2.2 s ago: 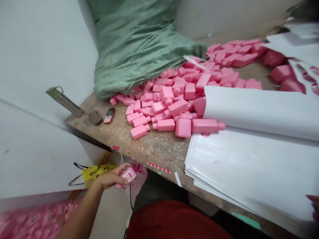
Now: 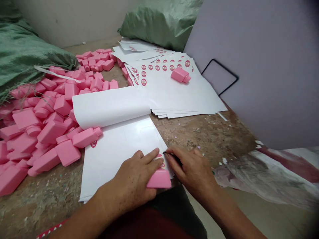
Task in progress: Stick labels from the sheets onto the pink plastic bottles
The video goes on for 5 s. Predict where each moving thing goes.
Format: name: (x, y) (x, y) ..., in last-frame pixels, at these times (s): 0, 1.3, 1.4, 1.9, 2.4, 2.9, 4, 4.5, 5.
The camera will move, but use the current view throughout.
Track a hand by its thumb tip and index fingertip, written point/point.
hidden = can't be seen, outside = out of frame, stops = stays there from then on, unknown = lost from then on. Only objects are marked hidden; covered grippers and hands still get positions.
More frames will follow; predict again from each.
pink plastic bottle: (158, 179) (135, 147) (135, 147) (138, 167) (134, 169) (133, 168) (127, 176) outside hidden
black pen-like tool: (173, 158) (175, 174) (182, 180) (166, 170) (147, 169) (145, 168) (142, 161) (155, 156) (164, 152)
pink and cream label: (160, 161) (159, 161) (159, 166) (147, 181) (129, 176) (128, 175) (120, 183) hidden hidden
left hand: (155, 189)/(163, 163) (141, 147)/(141, 143) (141, 146)/(140, 142) (137, 166)/(139, 153) (112, 157)/(128, 155) (109, 158)/(127, 153) (131, 211)/(124, 162) outside outside
right hand: (170, 154)/(166, 156) (166, 172)/(158, 158) (169, 180)/(160, 166) (148, 169)/(155, 157) (133, 168)/(138, 162) (130, 166)/(136, 160) (123, 164)/(125, 164) unknown

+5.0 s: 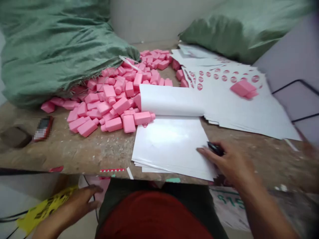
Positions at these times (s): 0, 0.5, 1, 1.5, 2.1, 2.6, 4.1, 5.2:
pink plastic bottle: (144, 118) (144, 118) (144, 118) (144, 118) (144, 118) (142, 117) (137, 154) (151, 169)
black pen-like tool: (219, 151) (221, 153) (192, 174) (195, 166) (207, 163) (184, 166) (200, 129) (186, 116)
white label backing sheet: (172, 144) (172, 144) (172, 144) (173, 137) (170, 138) (169, 138) (169, 125) (171, 100)
left hand: (99, 203)/(104, 192) (163, 165)/(165, 157) (162, 163)/(164, 154) (159, 151)/(159, 152) (132, 130)/(135, 126) (140, 119)/(141, 112) (132, 158)/(137, 142) (143, 172)/(152, 160)

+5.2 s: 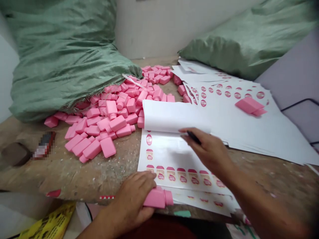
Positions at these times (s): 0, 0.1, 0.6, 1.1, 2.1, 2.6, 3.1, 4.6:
pink plastic bottle: (157, 198) (157, 198) (132, 149) (144, 164) (147, 140) (138, 145) (129, 140) (142, 142)
black pen-like tool: (193, 137) (185, 153) (193, 157) (213, 168) (164, 161) (166, 158) (164, 161) (164, 161)
left hand: (147, 202)/(157, 187) (147, 205)/(158, 187) (136, 148)/(135, 143) (147, 166)/(144, 157) (151, 137)/(148, 134) (141, 154)/(137, 137) (136, 139)/(133, 136) (148, 141)/(146, 136)
right hand: (182, 133)/(178, 130) (175, 152)/(173, 149) (185, 154)/(180, 147) (208, 166)/(204, 162) (161, 157)/(158, 158) stops

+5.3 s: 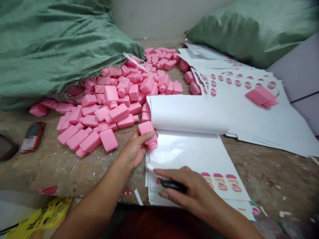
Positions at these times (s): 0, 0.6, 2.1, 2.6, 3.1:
pink plastic bottle: (148, 134) (177, 170) stops
black pen-like tool: (173, 186) (211, 167) (206, 168) (203, 166) (201, 169)
pink and cream label: (151, 168) (193, 175) (189, 173) (188, 170) (186, 173)
left hand: (155, 132)/(153, 128) (176, 152)/(176, 152) (169, 152)/(175, 149) (168, 151)/(175, 149) (181, 161)/(177, 150)
right hand: (162, 188)/(153, 172) (195, 166)/(195, 151) (189, 164)/(191, 156) (188, 163)/(190, 156) (187, 162)/(185, 155)

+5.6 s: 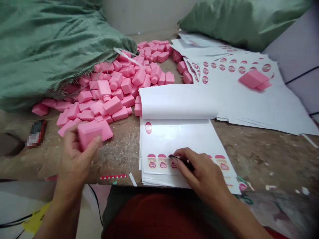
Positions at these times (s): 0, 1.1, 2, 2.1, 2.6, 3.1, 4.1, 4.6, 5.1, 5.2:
pink plastic bottle: (91, 134) (151, 143) (163, 157) (163, 157) (164, 157) (166, 161) (89, 206) hidden hidden hidden
pink plastic bottle: (105, 130) (105, 130) (105, 130) (105, 130) (105, 130) (105, 130) (105, 130) (105, 130) (119, 136) (136, 142)
black pen-like tool: (183, 161) (181, 158) (190, 152) (189, 152) (185, 152) (183, 159) (182, 156) (176, 159) (171, 162) (170, 161)
pink and cream label: (163, 161) (163, 161) (172, 160) (171, 159) (168, 157) (168, 159) hidden hidden hidden hidden
left hand: (105, 135)/(94, 125) (155, 137)/(152, 132) (149, 136)/(162, 139) (148, 137)/(163, 139) (151, 139)/(162, 140) (168, 153)/(165, 142) (89, 218)/(100, 191) (92, 146)/(101, 135) (125, 138)/(119, 126) (141, 139)/(134, 130)
right hand: (177, 158)/(174, 158) (173, 156)/(171, 156) (174, 151)/(180, 142) (173, 150)/(180, 144) (170, 149)/(175, 144) (176, 152)/(172, 146) (167, 154)/(170, 153) unknown

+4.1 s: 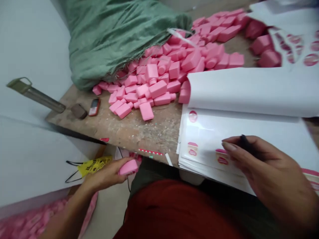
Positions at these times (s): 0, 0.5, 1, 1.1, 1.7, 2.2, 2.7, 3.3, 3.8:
pink plastic bottle: (146, 111) (146, 111) (166, 115) (184, 123) (191, 125) (185, 123) (189, 122) (190, 122) (187, 120)
black pen-like tool: (251, 148) (236, 151) (224, 154) (222, 152) (217, 149) (219, 150) (216, 149) (216, 149) (209, 166)
left hand: (128, 176)/(135, 161) (139, 120)/(146, 113) (174, 116)/(167, 105) (193, 120)/(183, 113) (199, 120)/(194, 116) (188, 115)/(188, 114) (199, 118)/(195, 112) (195, 117)/(196, 113) (192, 116)/(194, 113)

